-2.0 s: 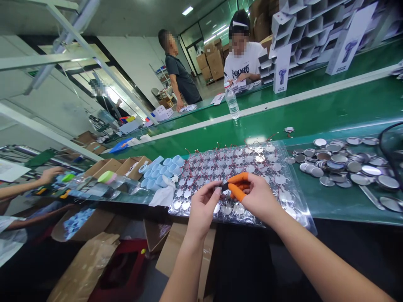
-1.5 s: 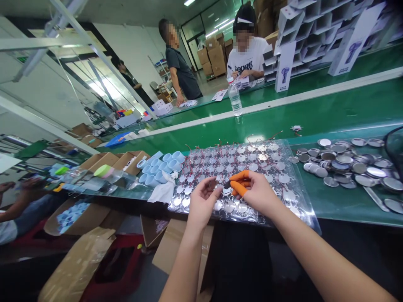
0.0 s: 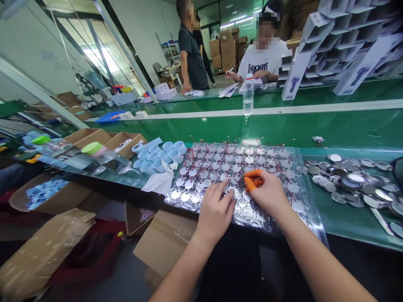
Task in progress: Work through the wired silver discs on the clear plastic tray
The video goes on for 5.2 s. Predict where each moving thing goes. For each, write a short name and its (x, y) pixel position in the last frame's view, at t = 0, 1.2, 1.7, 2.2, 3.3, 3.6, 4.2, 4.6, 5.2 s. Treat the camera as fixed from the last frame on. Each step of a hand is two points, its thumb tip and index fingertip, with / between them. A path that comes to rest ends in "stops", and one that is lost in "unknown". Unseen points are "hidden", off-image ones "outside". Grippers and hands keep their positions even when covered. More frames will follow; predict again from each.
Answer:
small gray scraper blade: hidden (278, 160) hidden hidden hidden hidden hidden (247, 182) (243, 185)
wired silver disc: hidden hidden hidden hidden (208, 146) (218, 180) (230, 189) (227, 187) (232, 189)
left hand: (234, 200)/(239, 192) (219, 179)/(225, 167) (256, 165)/(261, 148) (317, 161)/(324, 152) (214, 151)/(213, 148) (221, 185)/(226, 178) (232, 191)/(239, 184) (234, 191)/(236, 177) (236, 191)/(240, 181)
right hand: (246, 180)/(245, 176) (288, 161)/(284, 160) (274, 167)/(271, 164) (268, 166)/(268, 164) (267, 170)/(266, 168) (267, 171)/(266, 169) (264, 175)/(262, 172) (253, 183)/(252, 179) (250, 186)/(248, 182)

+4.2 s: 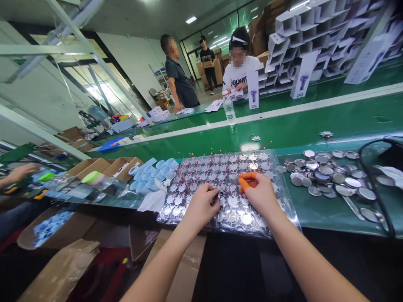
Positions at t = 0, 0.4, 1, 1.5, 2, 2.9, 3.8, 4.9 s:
small gray scraper blade: hidden (226, 190) (224, 193) (224, 192) (224, 195) (225, 194) (223, 196) (221, 197)
left hand: (216, 200)/(222, 192) (216, 199)/(217, 186) (218, 200)/(221, 189) (219, 200)/(222, 189) (220, 200)/(223, 189) (219, 202)/(223, 194) (215, 201)/(218, 194) (215, 201)/(219, 196)
right hand: (240, 180)/(240, 178) (230, 190)/(230, 186) (229, 193)/(228, 190) (230, 192)/(229, 189) (230, 194)/(229, 191) (230, 194)/(229, 191) (229, 196)/(228, 193) (228, 197)/(227, 194)

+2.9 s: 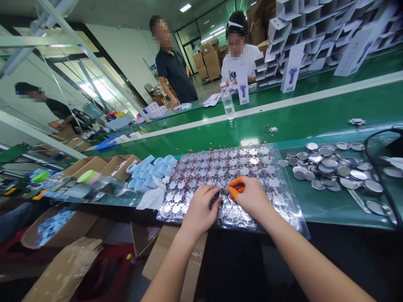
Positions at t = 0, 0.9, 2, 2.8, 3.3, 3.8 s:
left hand: (219, 199)/(224, 190) (215, 197)/(218, 190) (215, 197)/(220, 192) (211, 191)/(210, 184) (244, 169)/(242, 160) (309, 146)/(322, 135)
right hand: (231, 190)/(230, 187) (229, 192)/(229, 189) (229, 193)/(227, 190) (232, 195)/(229, 191) (237, 181)/(235, 179) (237, 180)/(239, 178)

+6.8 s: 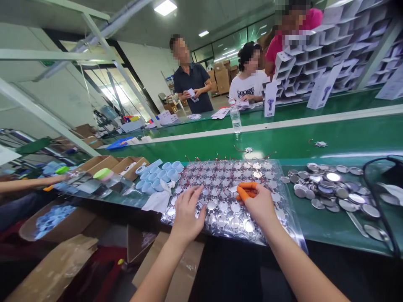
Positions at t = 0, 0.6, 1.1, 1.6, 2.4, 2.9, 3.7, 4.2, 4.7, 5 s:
small gray scraper blade: hidden (233, 190) (226, 202) (225, 203) (224, 200) (229, 196) stops
wired silver disc: (200, 200) (212, 210) (213, 208) (214, 207) (216, 204) (210, 196) (220, 191) (222, 193) stops
left hand: (204, 206)/(204, 188) (214, 217)/(217, 204) (217, 211)/(221, 202) (219, 210)/(223, 202) (221, 208)/(224, 199) (215, 199)/(213, 185) (221, 198)/(218, 184) (222, 200)/(221, 188) (223, 202)/(226, 191) (224, 201)/(225, 191)
right hand: (237, 188)/(240, 187) (237, 188)/(239, 187) (231, 201)/(231, 197) (231, 203)/(230, 199) (232, 201)/(226, 200) (232, 196)/(233, 193) (236, 192)/(238, 189) stops

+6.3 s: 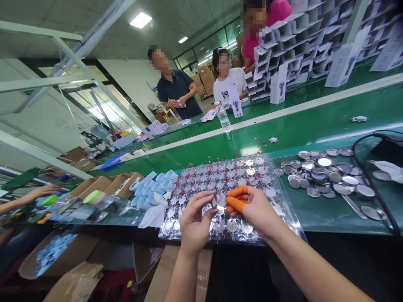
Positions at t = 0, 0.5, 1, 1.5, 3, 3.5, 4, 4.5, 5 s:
small gray scraper blade: (222, 200) (221, 200) (220, 201) (220, 202) hidden (243, 176) (241, 176) (238, 181) (237, 183)
wired silver disc: hidden hidden hidden hidden hidden hidden hidden (175, 181) (180, 192)
left hand: (215, 209)/(213, 199) (214, 209)/(212, 200) (215, 209)/(212, 200) (214, 209)/(210, 200) (308, 167)/(327, 145) (219, 219)/(225, 205) (211, 148)/(209, 145) (179, 184)/(176, 179) (186, 192)/(184, 195)
right hand: (225, 199)/(228, 197) (224, 198)/(228, 197) (224, 199)/(228, 197) (223, 200)/(228, 198) (239, 184)/(243, 183) (247, 176)/(252, 175) (243, 176)/(249, 176) (240, 179)/(246, 179) (240, 181)/(245, 180)

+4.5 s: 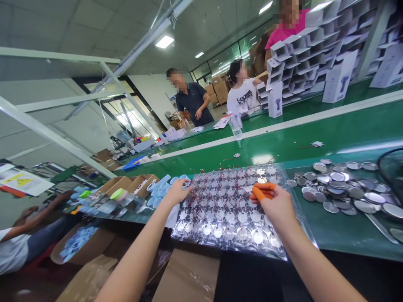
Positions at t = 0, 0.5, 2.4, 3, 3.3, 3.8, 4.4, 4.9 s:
small gray scraper blade: (249, 189) (248, 191) (248, 191) (244, 197) (241, 202) (232, 212) (231, 216) (231, 217)
wired silver disc: (188, 185) (193, 195) (207, 222) (215, 220) (228, 213) (220, 221) stops
left hand: (192, 187)/(189, 183) (198, 195)/(197, 198) (209, 222)/(209, 220) (218, 223)/(220, 216) (229, 220)/(235, 209) (224, 220)/(226, 215) (224, 225)/(229, 213) (225, 225)/(231, 212)
right hand: (251, 187)/(257, 187) (251, 189)/(256, 189) (251, 188)/(255, 189) (248, 197)/(251, 194) (245, 202)/(247, 199) (237, 213)/(237, 209) (237, 217)/(236, 214) (239, 220)/(237, 216)

